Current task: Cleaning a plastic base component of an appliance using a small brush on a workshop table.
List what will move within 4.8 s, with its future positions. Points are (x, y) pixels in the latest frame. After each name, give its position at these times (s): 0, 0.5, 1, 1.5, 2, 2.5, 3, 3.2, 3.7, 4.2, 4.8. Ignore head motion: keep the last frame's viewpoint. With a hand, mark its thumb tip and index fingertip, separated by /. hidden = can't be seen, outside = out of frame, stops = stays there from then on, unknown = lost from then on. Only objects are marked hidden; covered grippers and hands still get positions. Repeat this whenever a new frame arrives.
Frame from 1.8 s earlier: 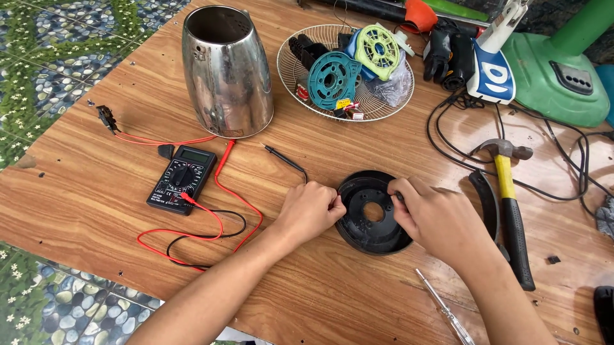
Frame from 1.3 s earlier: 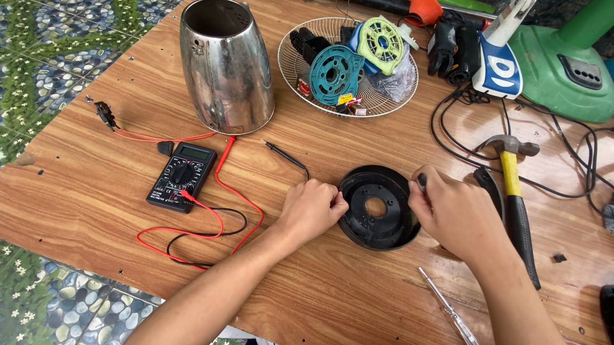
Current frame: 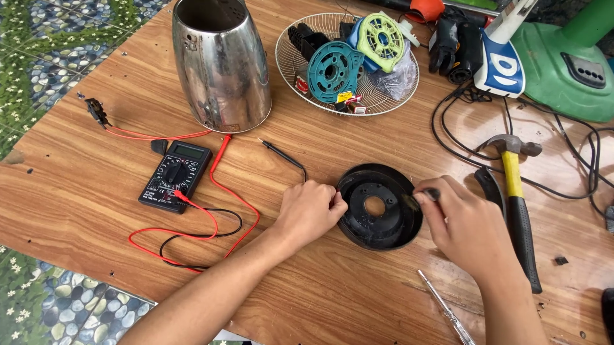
small black-handled brush: (422, 196) (425, 207) (423, 214) (428, 209) (434, 224) (430, 207) (406, 205) (414, 200) (413, 203) (414, 209) (404, 210)
round black plastic kettle base: (378, 206) (378, 206) (379, 206) (378, 207) (379, 207) (379, 207) (380, 209) (380, 207) (379, 209) (383, 218) (383, 220)
right hand: (422, 197)/(423, 193) (436, 214)/(428, 209) (428, 221)/(424, 216) (433, 221)/(428, 213) (438, 222)/(435, 224) (427, 216)/(425, 206) (415, 220)/(408, 207) (420, 217)/(413, 203) (414, 222)/(411, 213) (416, 221)/(412, 214) (407, 224)/(405, 214)

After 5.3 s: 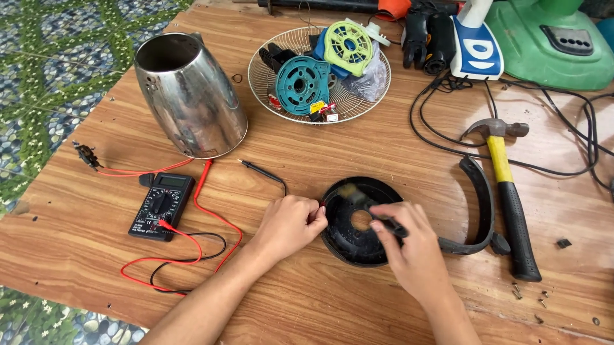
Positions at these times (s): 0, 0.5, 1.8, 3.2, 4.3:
small black-handled brush: (373, 209) (378, 210) (381, 213) (382, 214) (402, 222)
right hand: (378, 224)/(377, 212) (384, 222)/(384, 213) (381, 222)/(378, 216) (387, 220)/(382, 216) (406, 217)/(402, 222)

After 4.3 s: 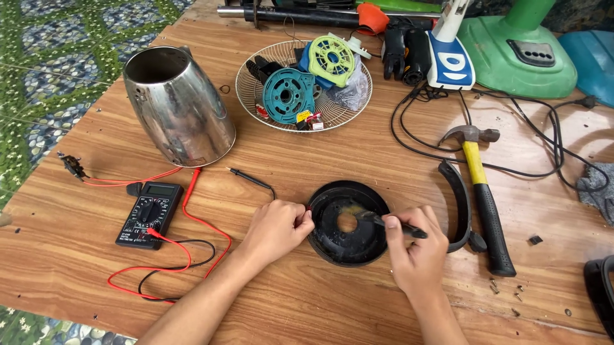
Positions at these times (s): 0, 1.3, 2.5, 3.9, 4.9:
small black-handled brush: (384, 221) (382, 213) (381, 211) stops
right hand: (388, 217)/(385, 222) (386, 215)/(388, 220) (386, 213)/(383, 214) (381, 215)/(380, 208) (382, 214)/(384, 208)

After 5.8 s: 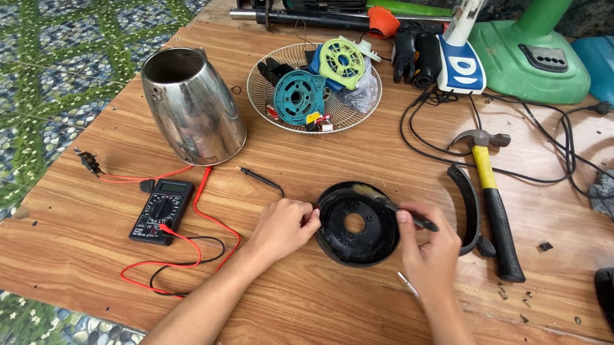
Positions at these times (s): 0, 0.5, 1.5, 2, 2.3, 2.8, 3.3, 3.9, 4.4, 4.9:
small black-handled brush: (395, 208) (390, 208) (384, 209) (371, 213) (368, 214) (363, 220) (353, 220) (367, 209) (366, 211) (360, 211)
right hand: (400, 213)/(400, 206) (396, 212)/(396, 208) (388, 215)/(388, 210) (375, 224)/(374, 213) (373, 226)/(371, 217) (368, 231)/(365, 223) (358, 235)/(357, 224) (367, 230)/(366, 217) (365, 227)/(363, 214) (362, 228)/(362, 212)

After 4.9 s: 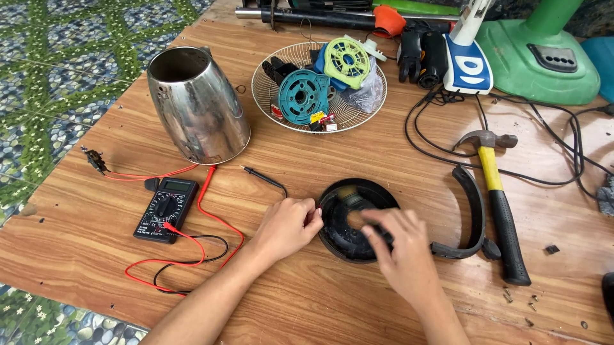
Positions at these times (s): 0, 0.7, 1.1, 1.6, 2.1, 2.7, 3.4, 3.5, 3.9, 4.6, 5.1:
small black-handled brush: (365, 212) (370, 214) (404, 216) (359, 232) (371, 214) (355, 225) (371, 214) (367, 220) (393, 209) (395, 214) (381, 212)
right hand: (367, 229)/(367, 213) (363, 230)/(364, 213) (402, 219)/(407, 223) (364, 241)/(357, 232) (374, 232)/(369, 219) (362, 236)/(358, 219) (376, 227)/(371, 215) (374, 230)/(368, 220) (399, 219)/(393, 211) (400, 220)/(393, 214) (383, 225)/(379, 217)

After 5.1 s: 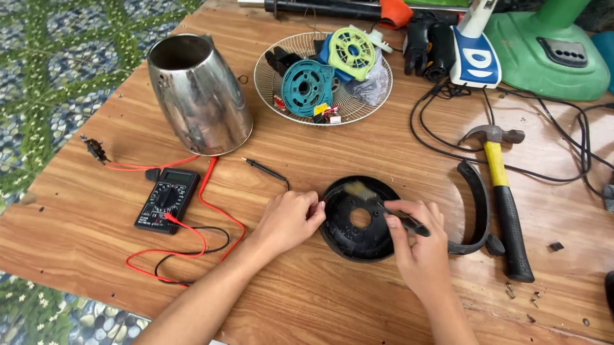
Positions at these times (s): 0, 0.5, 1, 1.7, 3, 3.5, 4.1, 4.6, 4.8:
small black-handled brush: (386, 208) (381, 219) (399, 210) (382, 226) (407, 226) (397, 221) (400, 229) (392, 228) (417, 213)
left hand: (321, 206)/(308, 218) (322, 206)/(309, 218) (321, 206)/(308, 217) (322, 207)/(308, 219) (340, 259)/(335, 230) (340, 256)/(334, 222) stops
right hand: (387, 221)/(383, 212) (385, 227)/(379, 223) (404, 216)/(399, 214) (389, 228)/(384, 229) (409, 219)/(414, 230) (388, 224)/(395, 229) (397, 227)/(399, 230) (395, 223)/(392, 227) (412, 212)/(414, 213)

